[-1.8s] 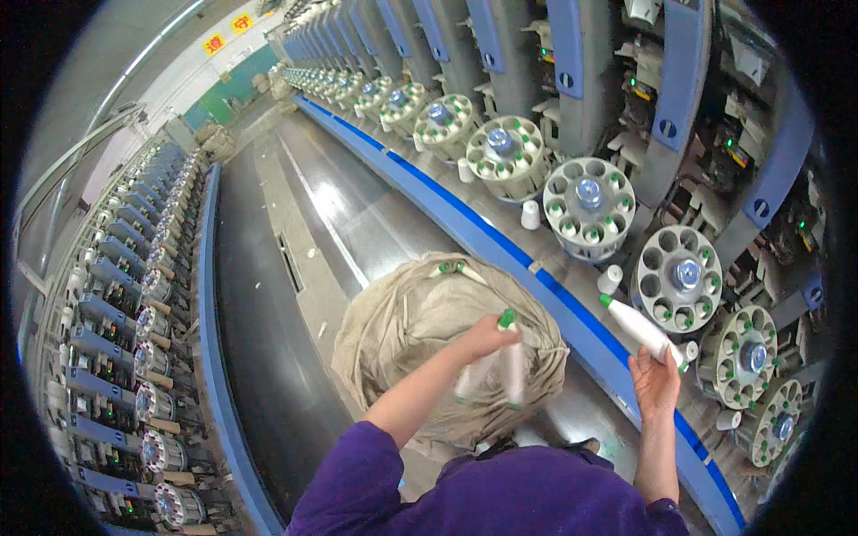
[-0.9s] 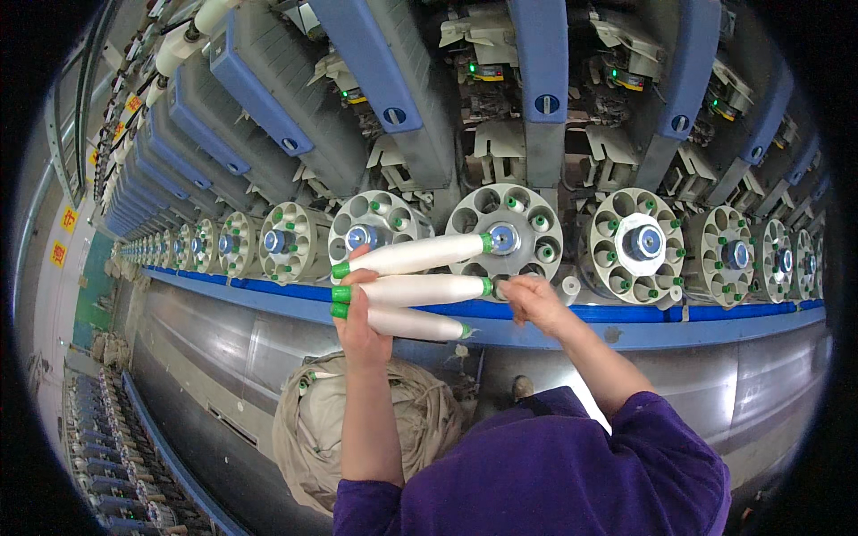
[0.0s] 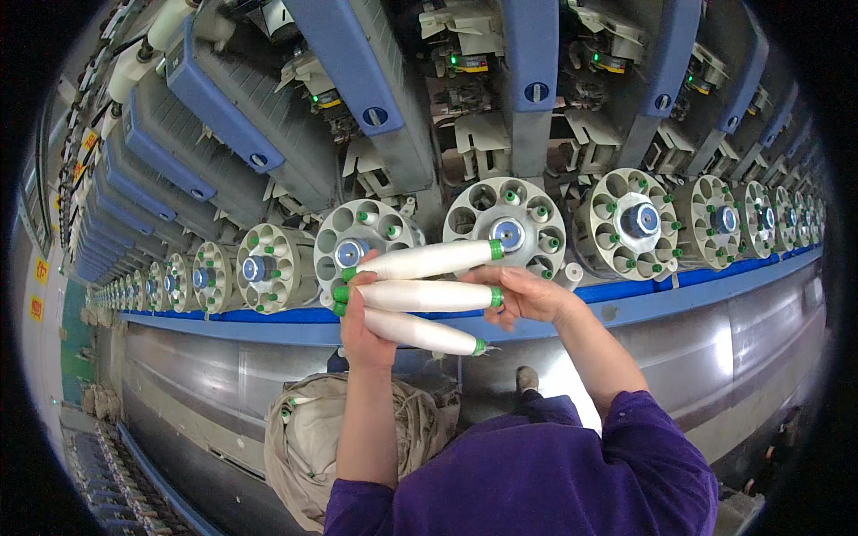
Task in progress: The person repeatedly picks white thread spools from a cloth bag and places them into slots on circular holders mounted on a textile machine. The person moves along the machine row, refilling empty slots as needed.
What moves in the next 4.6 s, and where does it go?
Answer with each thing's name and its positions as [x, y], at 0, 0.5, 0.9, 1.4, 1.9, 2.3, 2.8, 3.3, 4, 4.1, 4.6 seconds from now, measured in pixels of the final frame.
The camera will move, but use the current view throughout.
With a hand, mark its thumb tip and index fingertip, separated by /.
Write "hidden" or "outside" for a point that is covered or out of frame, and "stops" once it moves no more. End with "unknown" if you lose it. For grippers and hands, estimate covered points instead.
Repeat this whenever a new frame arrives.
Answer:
cart covered with sacks: hidden hidden hidden [375, 365] [375, 365] [375, 365] [375, 365] [375, 365] [375, 365] [375, 365] [350, 397]
white thread spool: [429, 260] [410, 252] [432, 244] [464, 223] [464, 223] [464, 223] [464, 223] [464, 223] [464, 223] [464, 223] hidden
white thread spool: [426, 296] [411, 283] [428, 277] [461, 255] [461, 255] [461, 255] [461, 255] [461, 255] [461, 255] [461, 255] hidden
white thread spool: [418, 332] [408, 317] [426, 311] [447, 284] [429, 299] [440, 295] [489, 272] [482, 281] [485, 297] [485, 282] hidden
left hand: [352, 293]/[371, 279] [349, 284]/[367, 274] [362, 273]/[379, 260] [420, 263]/[413, 234] [377, 284]/[364, 272] [371, 285]/[366, 273] [473, 259]/[480, 259] [486, 292]/[480, 281] [514, 330]/[496, 317] [499, 332]/[474, 315] [429, 451]/[405, 446]
right hand: [504, 266]/[482, 271] [534, 261]/[535, 270] [511, 267]/[504, 275] [485, 239]/[481, 256] [529, 251]/[525, 268] [526, 263]/[519, 276] [541, 224]/[541, 234] [510, 221]/[519, 221] [498, 297]/[505, 308] [512, 266]/[517, 280] [423, 285]/[429, 277]

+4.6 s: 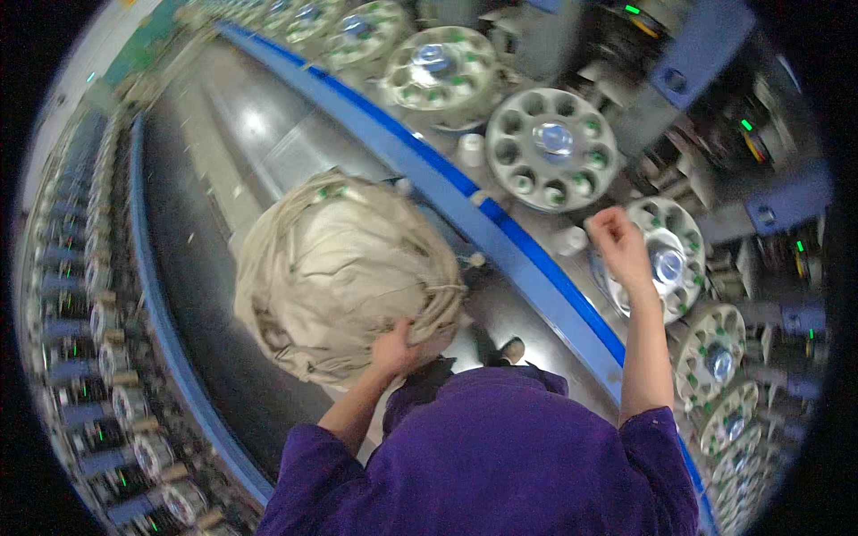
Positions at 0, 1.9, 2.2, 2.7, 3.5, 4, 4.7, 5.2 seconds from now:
beige cloth bag: [351, 279] [256, 223] stops
cart covered with sacks: [422, 248] [221, 241] stops
white thread spool: hidden [428, 253] [513, 229] [449, 218] [514, 85] [506, 74] [533, 99] [533, 99]
white thread spool: hidden [301, 289] [298, 268] [370, 212] [500, 101] [501, 93] [510, 119] [510, 119]
white thread spool: hidden [228, 252] [253, 286] [346, 232] [468, 123] [481, 108] [445, 105] [511, 158]
left hand: [427, 348]/[408, 325] [203, 227]/[206, 223] [296, 295]/[311, 283] [351, 166]/[373, 166] [450, 58]/[469, 63] [494, 79]/[500, 78] [434, 57]/[440, 48] [514, 148]/[517, 142]
right hand: [588, 227]/[594, 226] [437, 261]/[438, 254] [515, 270]/[508, 238] [467, 234]/[453, 228] [574, 152]/[558, 169] [680, 222]/[662, 220] [608, 199]/[589, 199] [576, 183]/[587, 187]

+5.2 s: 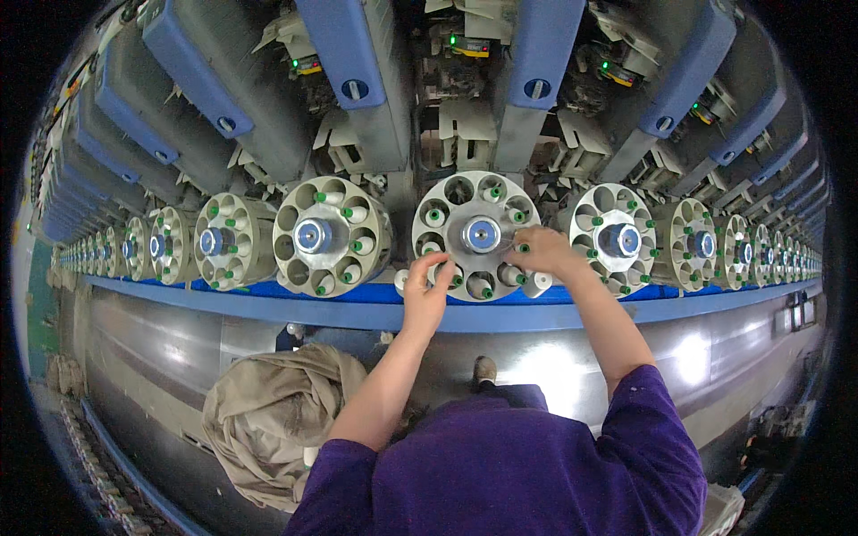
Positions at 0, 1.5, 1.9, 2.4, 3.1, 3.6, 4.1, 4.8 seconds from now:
white thread spool: hidden [352, 415] [352, 415] [268, 425] [214, 397] [218, 272] [246, 257] [248, 253]
white thread spool: hidden [344, 410] [314, 407] [283, 413] [222, 423] [225, 303] [242, 288] [237, 280]
white thread spool: hidden [320, 417] [291, 425] [282, 470] [197, 443] [203, 334] [223, 308] [216, 298]
left hand: [448, 267]/[444, 258] [325, 417]/[315, 408] [298, 400]/[293, 398] [304, 463]/[296, 448] [176, 408]/[185, 402] [168, 300]/[181, 290] [186, 283]/[200, 276] [186, 273]/[200, 264]
right hand: [513, 249]/[520, 239] [340, 394]/[337, 382] [339, 388]/[350, 384] [283, 408]/[285, 407] [251, 406]/[247, 392] [420, 222]/[400, 229] [404, 219]/[397, 219] [398, 194]/[388, 198]

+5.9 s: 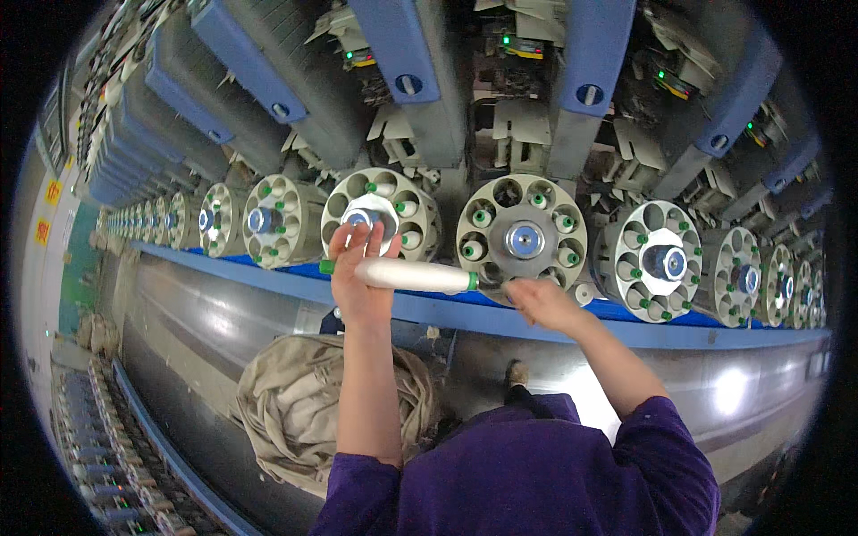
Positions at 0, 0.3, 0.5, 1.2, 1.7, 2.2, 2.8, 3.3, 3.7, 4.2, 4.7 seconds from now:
beige cloth bag: [335, 409] [335, 409] [335, 409] [335, 409] [341, 413] [320, 419] [328, 416] [168, 440] [229, 410] [300, 400] [299, 395]
cart covered with sacks: hidden hidden hidden hidden [308, 488] hidden hidden [249, 452] [249, 452] [249, 452] hidden
white thread spool: [406, 276] [433, 295] [437, 294] [518, 295] hidden hidden hidden hidden hidden hidden hidden
white thread spool: hidden hidden hidden hidden hidden [298, 374] [309, 342] [233, 356] [276, 447] [326, 374] [337, 396]
left hand: [366, 248]/[351, 228] [378, 264]/[365, 251] [378, 266]/[370, 256] [457, 328]/[451, 324] [398, 472]/[391, 472] [306, 441]/[307, 439] [263, 389]/[256, 382] [112, 446]/[110, 440] [156, 374]/[151, 368] [276, 440]/[276, 440] [272, 425]/[267, 426]
right hand: [510, 288]/[514, 302] [565, 228]/[546, 235] [531, 289]/[521, 292] [558, 229]/[562, 224] [485, 227]/[477, 214] [366, 448]/[375, 442] [333, 344]/[324, 325] [252, 367]/[240, 336] [250, 437]/[262, 440] [296, 361]/[303, 356] [329, 416]/[339, 417]

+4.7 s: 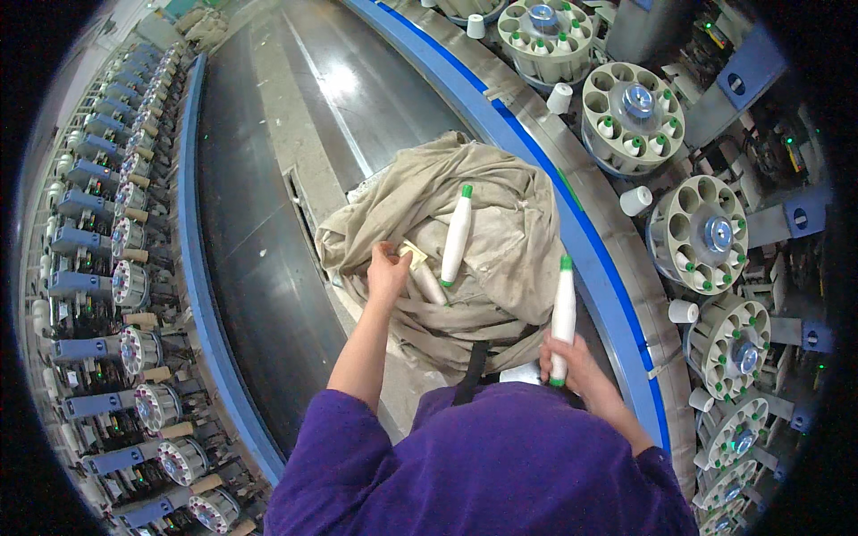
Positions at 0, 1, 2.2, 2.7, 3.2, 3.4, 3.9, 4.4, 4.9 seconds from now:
beige cloth bag: [445, 255] [445, 255] [445, 255] [445, 255] [445, 255] [445, 255] [445, 255] [445, 255] [424, 197]
white thread spool: [563, 319] [489, 169] [657, 145] [683, 198] stops
white thread spool: [456, 236] [473, 231] [667, 164] [678, 203] stops
white thread spool: [426, 280] [429, 241] [713, 181] [714, 162] [697, 180] [689, 182] [694, 207] [697, 238] [697, 238]
small yellowish paper tag: [413, 255] hidden hidden hidden [401, 173] stops
left hand: [407, 258]/[393, 250] [450, 184]/[447, 184] [685, 132]/[686, 132] [681, 122]/[686, 105] [658, 118]/[657, 110] [646, 115]/[649, 115] [684, 189]/[678, 185] [646, 237]/[652, 220] [469, 186]/[465, 173]
right hand: [550, 336]/[547, 340] [481, 216]/[482, 193] [741, 256]/[729, 265] [678, 220]/[664, 223] [730, 241]/[719, 239] [725, 256]/[716, 256] [778, 281]/[767, 294] unknown

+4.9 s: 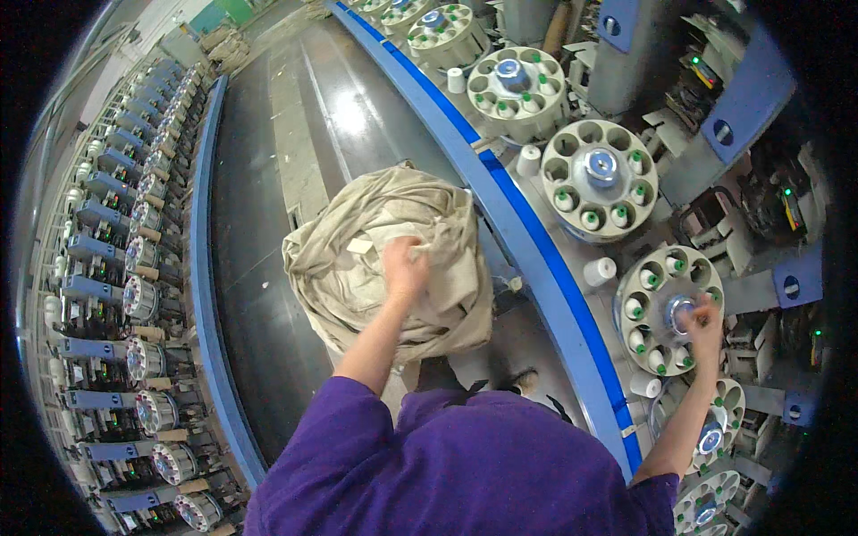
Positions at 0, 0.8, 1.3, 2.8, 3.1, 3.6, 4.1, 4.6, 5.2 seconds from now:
beige cloth bag: [391, 261] [350, 244] [378, 259] [238, 53] [201, 65] [323, 36] stops
small yellowish paper tag: [359, 245] [347, 221] [422, 344] hidden hidden [238, 197] [307, 191] [409, 242] [433, 224]
left hand: [424, 258]/[421, 246] [348, 221]/[351, 225] [450, 347]/[465, 348] [261, 320]/[266, 325] [242, 291]/[247, 296] [246, 196]/[257, 197] [260, 230]/[267, 231] [250, 280]/[251, 278] [251, 260]/[253, 260]
right hand: [697, 314]/[703, 315] [472, 302]/[483, 295] [524, 282]/[523, 276] [253, 11]/outside [250, 123]/[254, 116] [250, 201]/[255, 208] [313, 200]/[320, 202] [404, 249]/[409, 256] [433, 233]/[443, 235]

